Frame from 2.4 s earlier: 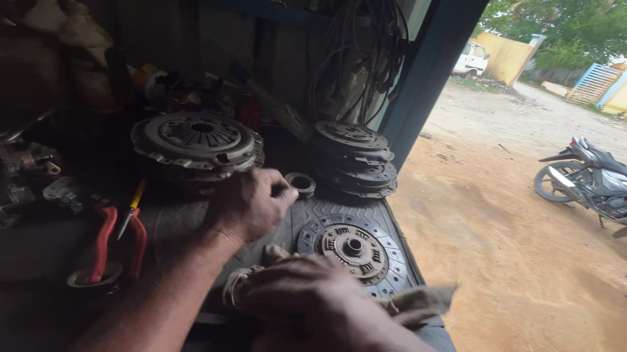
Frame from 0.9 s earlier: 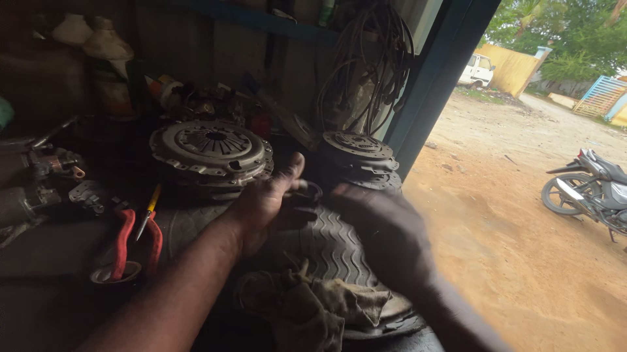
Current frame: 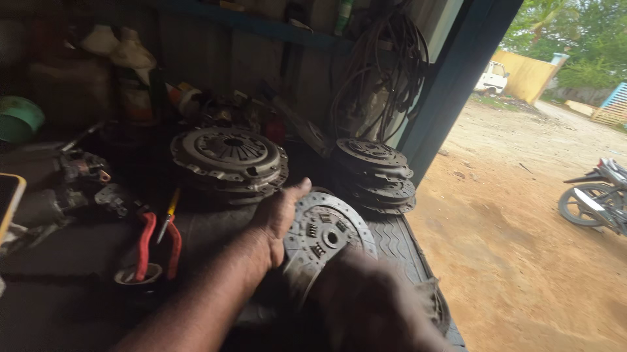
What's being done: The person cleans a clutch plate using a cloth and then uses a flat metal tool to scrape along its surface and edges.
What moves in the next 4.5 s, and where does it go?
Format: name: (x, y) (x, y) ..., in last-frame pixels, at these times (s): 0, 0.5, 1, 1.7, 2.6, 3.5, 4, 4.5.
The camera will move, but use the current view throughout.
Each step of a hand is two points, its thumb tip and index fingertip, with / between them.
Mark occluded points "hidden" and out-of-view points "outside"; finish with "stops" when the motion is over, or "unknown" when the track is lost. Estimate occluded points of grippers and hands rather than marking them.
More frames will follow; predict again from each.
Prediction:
grey clutch plate with springs: (330, 239) (327, 240) (324, 241) (327, 240) (342, 267) (339, 268) (341, 260) (339, 261)
dirty khaki cloth: (328, 286) (353, 272) (339, 264) (339, 259) (370, 232) (341, 219) (363, 288) (338, 241)
left hand: (306, 184)/(311, 201) (302, 172)/(306, 190) (302, 172)/(300, 192) (297, 171)/(296, 191) (320, 182)/(344, 219) (302, 172)/(343, 214) (309, 181)/(339, 218) (313, 195)/(329, 215)
right hand: (337, 278)/(325, 277) (360, 242)/(356, 224) (316, 308)/(314, 245) (335, 285)/(322, 270) (366, 238)/(356, 240) (326, 237)/(324, 221) (356, 336)/(336, 309) (333, 280)/(312, 246)

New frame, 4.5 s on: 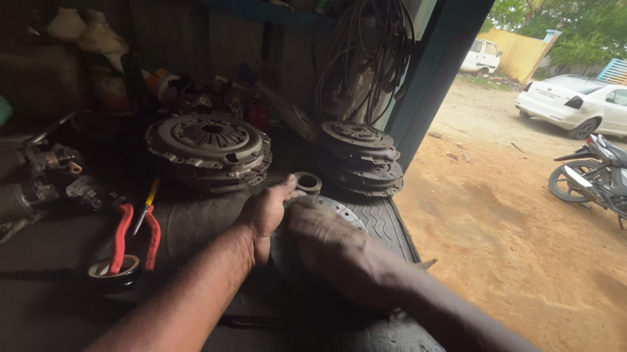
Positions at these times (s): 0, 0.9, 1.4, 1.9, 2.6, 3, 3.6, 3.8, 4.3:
grey clutch plate with springs: (321, 244) (324, 242) (327, 225) (322, 234) (322, 248) (325, 237) (330, 232) (327, 234) (270, 148)
dirty khaki cloth: (318, 225) (357, 203) (339, 226) (326, 259) (330, 206) (369, 242) (327, 246) (367, 268) (352, 221)
left hand: (293, 179)/(312, 199) (296, 195)/(307, 185) (296, 178)/(314, 194) (291, 182)/(303, 188) (298, 201)/(309, 200) (299, 199)/(308, 196) (304, 196)/(314, 195) (308, 196)/(315, 195) (215, 119)/(216, 115)
right hand: (315, 264)/(292, 231) (352, 207)/(344, 185) (311, 252)/(297, 220) (345, 288)/(326, 262) (328, 228)/(311, 210) (372, 273)/(353, 261) (337, 286)/(306, 272) (376, 298)/(360, 292) (373, 251)/(355, 229)

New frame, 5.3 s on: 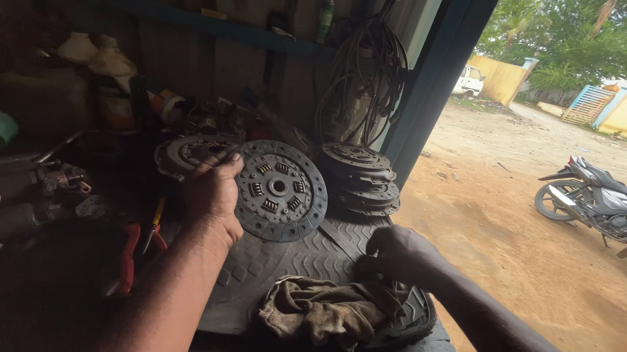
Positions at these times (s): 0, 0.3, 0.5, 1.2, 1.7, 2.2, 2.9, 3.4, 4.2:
grey clutch plate with springs: (278, 189) (289, 198) (301, 211) (311, 235) (310, 237) (310, 208) (317, 240) (316, 241) (316, 245)
long flat metal blade: (339, 241) (348, 242) (374, 245) (416, 262) (428, 211) (495, 239) (387, 245) (406, 272) (408, 290)
left hand: (239, 155)/(238, 144) (254, 162)/(254, 155) (271, 173)/(275, 168) (287, 203)/(288, 198) (284, 202)/(286, 199) (272, 173)/(276, 164) (282, 207)/(286, 203) (275, 188)/(285, 197) (276, 177)/(290, 195)
right hand: (355, 264)/(370, 255) (371, 267)/(382, 270) (403, 271)/(392, 268) (478, 299)/(486, 310) (462, 220)/(459, 206) (505, 204)/(513, 184) (379, 251)/(362, 223) (352, 246)/(349, 224) (344, 276)/(329, 260)

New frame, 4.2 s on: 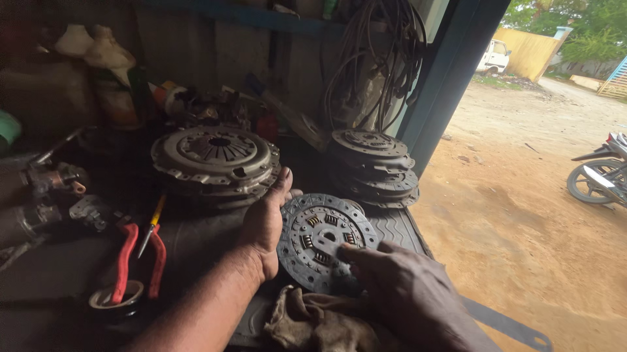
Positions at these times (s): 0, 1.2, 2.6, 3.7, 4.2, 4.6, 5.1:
grey clutch plate with springs: (328, 242) (328, 237) (330, 231) (334, 245) (344, 248) stops
long flat metal blade: (431, 290) (427, 292) (412, 274) (421, 226) (523, 312) (485, 318) (465, 333)
left hand: (281, 170)/(299, 187) (286, 167)/(302, 190) (290, 195)/(295, 184) (310, 200)/(309, 204) (321, 198)/(325, 196) (300, 179)/(319, 194) (287, 172)/(319, 193)
right hand: (360, 275)/(343, 257) (350, 288)/(340, 251) (382, 276)/(386, 257) (415, 232)/(415, 230) (440, 303)/(414, 268) (406, 310)/(373, 289) (376, 313)/(355, 285)

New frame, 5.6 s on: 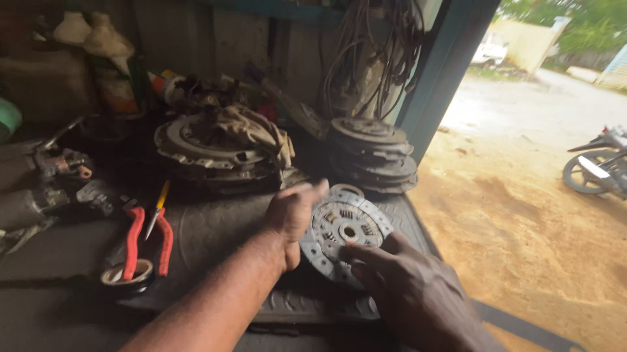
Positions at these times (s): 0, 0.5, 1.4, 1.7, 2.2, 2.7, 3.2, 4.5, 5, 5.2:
grey clutch plate with springs: (349, 235) (327, 213) (334, 222) (334, 225) (335, 223) (328, 220) (330, 219) (330, 219) (329, 219) (324, 216)
long flat metal blade: (460, 305) (513, 232) (507, 216) (504, 215) (509, 218) (508, 220) (510, 239) (514, 201) (525, 196) (483, 177)
left hand: (323, 183)/(328, 190) (294, 179)/(295, 163) (303, 197)/(299, 178) (317, 201)/(302, 185) (309, 198)/(298, 182) (312, 197)/(309, 191) (301, 193)/(288, 186) (301, 197)/(297, 181) (303, 195)/(298, 180) (302, 199)/(291, 185)
right hand: (368, 286)/(358, 258) (568, 173)/(564, 163) (366, 251)/(375, 244) (364, 259)/(379, 257) (370, 261)/(384, 257) (363, 254)/(377, 252) (365, 248)/(367, 247) (365, 248)/(371, 246) (371, 257)/(381, 250) (375, 248)/(384, 239)

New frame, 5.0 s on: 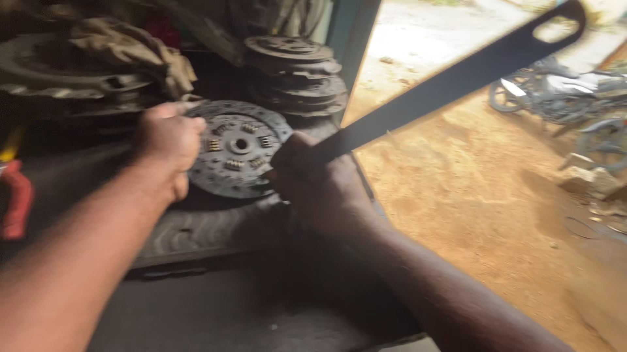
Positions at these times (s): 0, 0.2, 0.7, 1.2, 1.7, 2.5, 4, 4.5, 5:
grey clutch plate with springs: (241, 148) (236, 146) (227, 145) (234, 150) (222, 134) stops
long flat metal blade: (426, 95) (386, 78) (360, 76) (372, 85) (386, 94) (382, 89) (381, 89) (379, 87) (371, 90)
left hand: (203, 121)/(197, 104) (202, 126)/(190, 111) (203, 119)/(203, 112) (210, 117)/(199, 110) (184, 105)/(167, 93) (183, 108)/(167, 99) (181, 109)/(168, 103) (187, 106)/(163, 103) (183, 102)/(183, 102)
right hand: (275, 179)/(286, 171) (276, 168)/(286, 157) (274, 160)/(275, 155) (271, 162)/(275, 152) (276, 147)/(275, 143) (268, 165)/(270, 164) (261, 165)/(263, 162) (260, 155)/(262, 149) (262, 175)/(259, 169)

